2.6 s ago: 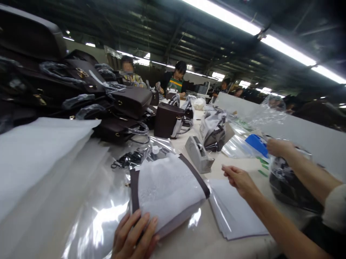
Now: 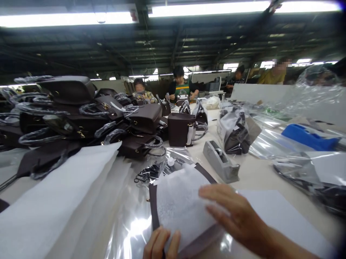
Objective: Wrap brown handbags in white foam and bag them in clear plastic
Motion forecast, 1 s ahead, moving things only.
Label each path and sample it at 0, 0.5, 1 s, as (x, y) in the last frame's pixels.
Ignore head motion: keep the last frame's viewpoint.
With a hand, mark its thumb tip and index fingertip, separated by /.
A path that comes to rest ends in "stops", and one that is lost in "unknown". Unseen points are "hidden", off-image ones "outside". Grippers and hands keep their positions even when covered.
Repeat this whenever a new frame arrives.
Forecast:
brown handbag wrapped in white foam: hidden (192, 198) (187, 217)
right hand: (203, 205)/(195, 196) (176, 156)/(181, 164) (202, 154)/(202, 160)

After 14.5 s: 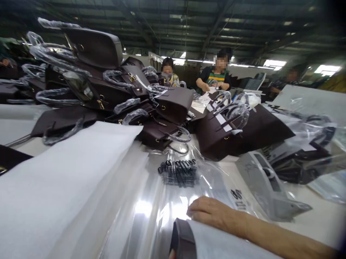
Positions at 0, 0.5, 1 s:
clear plastic bag with black print: (200, 194) (197, 189) (207, 187)
right hand: (198, 228)/(187, 222) (203, 171)/(203, 179) (216, 183)/(215, 187)

